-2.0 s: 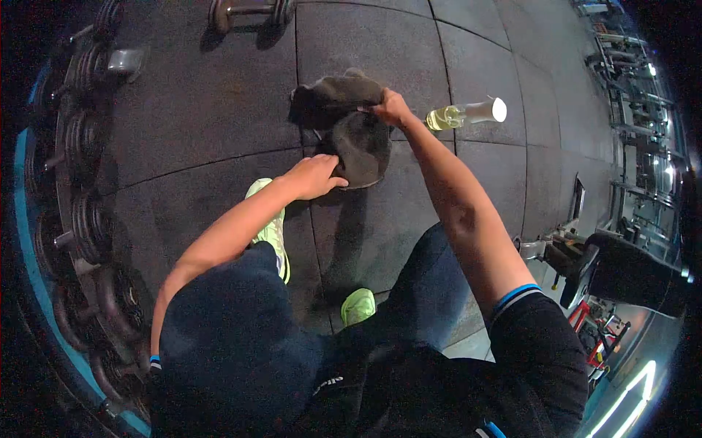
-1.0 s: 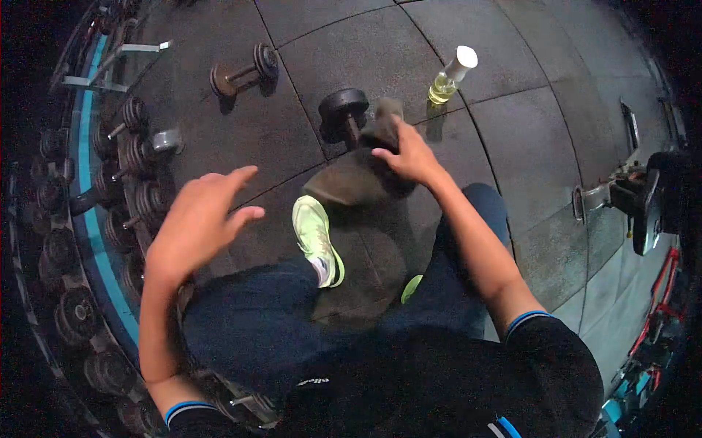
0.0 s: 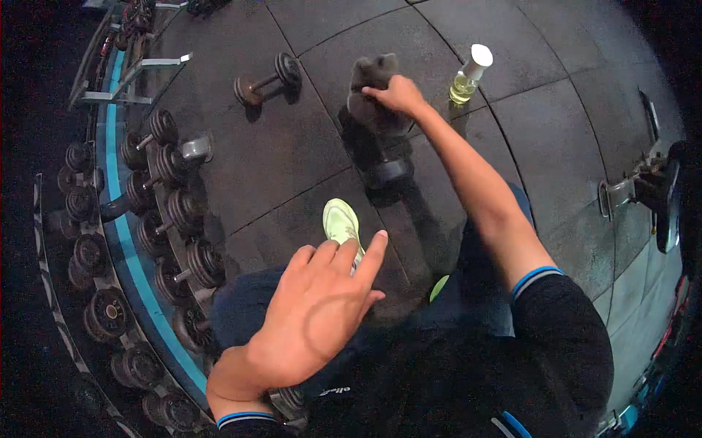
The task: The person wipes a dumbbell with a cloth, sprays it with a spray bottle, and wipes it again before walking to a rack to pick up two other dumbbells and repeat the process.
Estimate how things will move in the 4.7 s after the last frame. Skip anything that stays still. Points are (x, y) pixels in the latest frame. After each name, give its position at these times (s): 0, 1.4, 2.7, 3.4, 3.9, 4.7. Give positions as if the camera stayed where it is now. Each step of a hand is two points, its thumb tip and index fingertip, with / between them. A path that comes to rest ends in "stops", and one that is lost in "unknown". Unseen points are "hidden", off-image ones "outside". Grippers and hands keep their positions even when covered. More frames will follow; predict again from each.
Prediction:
dark olive cloth: (376, 99) (366, 109) (487, 158) stops
black round-headed dumbbell: (380, 149) (380, 149) (383, 133) (577, 358) (524, 379) (230, 365)
left hand: (376, 296)/(379, 236) (340, 303)/(338, 237) (310, 254)/(317, 217) (230, 410)/(230, 395) outside outside
right hand: (360, 95)/(389, 96) (372, 133)/(368, 128) (372, 130)/(383, 134) (559, 354)/(568, 349) (608, 377)/(612, 371) (250, 428)/(259, 415)

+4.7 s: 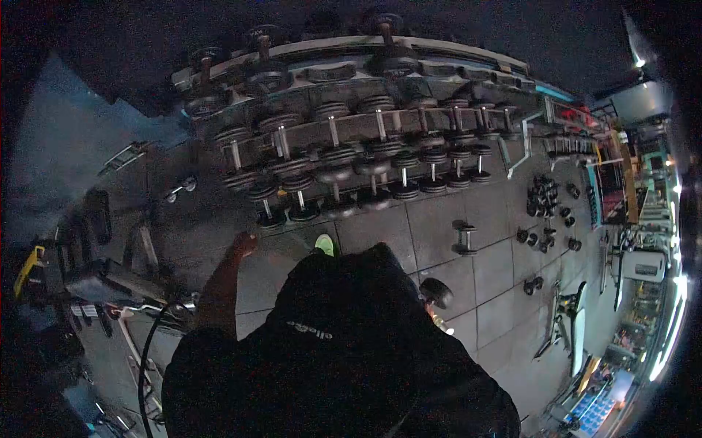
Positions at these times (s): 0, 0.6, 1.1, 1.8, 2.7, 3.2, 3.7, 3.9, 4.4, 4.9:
black round-headed dumbbell: (433, 300) (449, 231) (412, 137) (339, 57) (370, 49) (392, 45) (392, 45) (392, 45) (392, 45) hidden
left hand: (258, 242)/(253, 245) (279, 191)/(273, 184) (284, 64)/(266, 46) (279, 60)/(266, 48) (283, 61)/(270, 49) (402, 174)/(411, 158) (400, 234)/(395, 225) (407, 234)/(402, 226) (434, 226)/(428, 224) (525, 218)/(521, 215)
right hand: (417, 299)/(418, 300) (439, 229)/(438, 228) (405, 115)/(397, 113) (323, 43)/(328, 47) (403, 226)/(406, 227) (391, 325)/(387, 329) (416, 359)/(411, 359) (416, 355)/(412, 354) (477, 319)/(474, 321) (470, 328)/(464, 333)

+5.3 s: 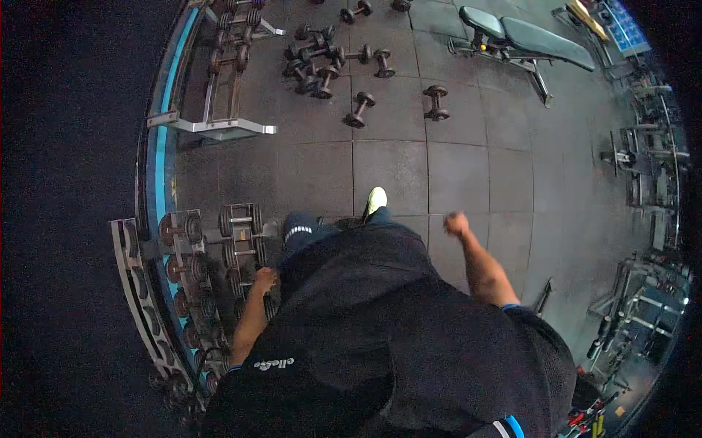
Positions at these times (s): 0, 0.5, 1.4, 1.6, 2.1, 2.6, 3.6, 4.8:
black round-headed dumbbell: hidden (317, 52) (317, 52) (317, 52) (317, 52) (324, 57) (318, 39) (368, 48)
black round-headed dumbbell: hidden (302, 78) (302, 78) (302, 78) (302, 78) (302, 78) (302, 78) (267, 38)
left hand: (274, 268)/(276, 271) (264, 202)/(267, 206) (261, 75)/(259, 79) (275, 55)/(274, 59) (307, 68)/(305, 71) (302, 50)/(301, 53) (294, 68)/(295, 74) (275, 37)/(271, 39)
right hand: (442, 221)/(444, 224) (388, 106)/(391, 110) (368, 82)/(370, 86) (364, 54)/(367, 56) (326, 51)/(325, 49) (318, 59)/(319, 60) (315, 38)/(318, 40) (361, 46)/(364, 45)

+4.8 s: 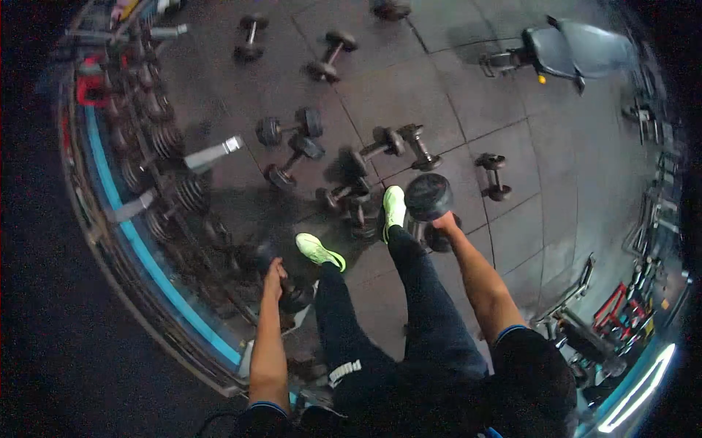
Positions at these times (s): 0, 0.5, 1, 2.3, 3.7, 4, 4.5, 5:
black round-headed dumbbell: (434, 212) (488, 347) (371, 397) (442, 401) (491, 411) (517, 400) (524, 399) (497, 380)
black round-headed dumbbell: (274, 277) (256, 328) (249, 294) (556, 331) (480, 418) (475, 422) (463, 429) (446, 408)
left hand: (278, 257)/(279, 270) (267, 319)/(268, 324) (262, 293)/(256, 298) (551, 331)/(546, 329) (478, 415)/(480, 413) (474, 418)/(475, 416) (463, 425)/(464, 426) (448, 405)/(445, 404)
right hand: (423, 214)/(422, 199) (488, 328)/(494, 322) (362, 386)/(359, 383) (441, 387)/(439, 383) (489, 396)/(490, 392) (518, 387)/(518, 384) (522, 387)/(522, 384) (493, 368)/(492, 365)

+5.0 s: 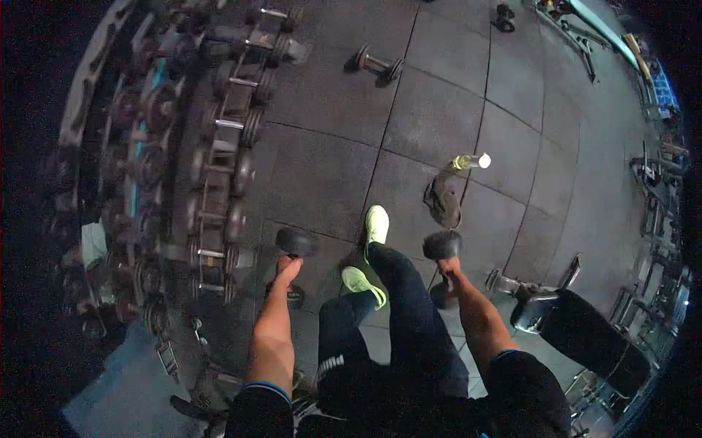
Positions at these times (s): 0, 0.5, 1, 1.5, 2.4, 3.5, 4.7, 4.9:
black round-headed dumbbell: (445, 267) (399, 171) stops
black round-headed dumbbell: (291, 266) (322, 192) (330, 178) (328, 171) (334, 169) (334, 168) (332, 176) (332, 176)
left hand: (301, 260)/(295, 262) (332, 185)/(326, 188) (342, 166)/(335, 165) (336, 167)/(330, 167) (342, 176)/(328, 164) (329, 185)/(327, 175) (335, 206)/(325, 185) (333, 205)/(324, 185)
right hand: (434, 256)/(435, 248) (390, 169)/(397, 170) (391, 162)/(396, 163) (395, 162)/(403, 157) (433, 261)/(433, 270) (405, 299)/(416, 308) (414, 216)/(420, 212) (411, 197)/(420, 189)

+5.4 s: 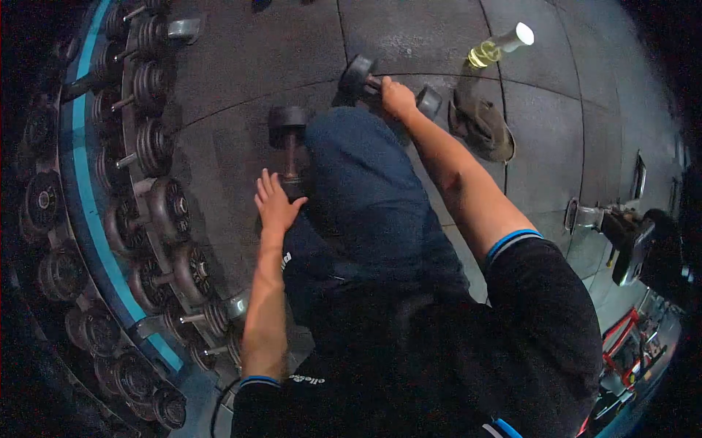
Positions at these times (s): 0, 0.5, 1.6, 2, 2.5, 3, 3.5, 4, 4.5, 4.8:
black round-headed dumbbell: (389, 91) (399, 79) (395, 76) (396, 83) (396, 81) (382, 73) (373, 66) stops
black round-headed dumbbell: (291, 153) (291, 153) (291, 153) (249, 154) (247, 153) (243, 152) (242, 152) (239, 162) stops
spray bottle with white top: (500, 46) (500, 46) (500, 46) (500, 46) (500, 46) (500, 46) (500, 46) (500, 46) (493, 45) (502, 65)
left hand: (303, 198)/(277, 172) (260, 192)/(242, 179) (264, 253)/(241, 248) (272, 197)/(241, 184) (266, 190)/(240, 170) (260, 192)/(237, 171) (258, 194)/(234, 170) (257, 223)/(225, 212) (250, 246)/(223, 238) (272, 219)/(246, 202)
right hand: (386, 89)/(388, 87) (396, 75)/(398, 75) (395, 73)/(398, 76) (382, 87)/(394, 82) (368, 83)/(379, 73) (371, 83)/(376, 61) (365, 76)/(373, 58) (427, 80)/(448, 67) (489, 32)/(515, 31) (506, 42)/(525, 45)

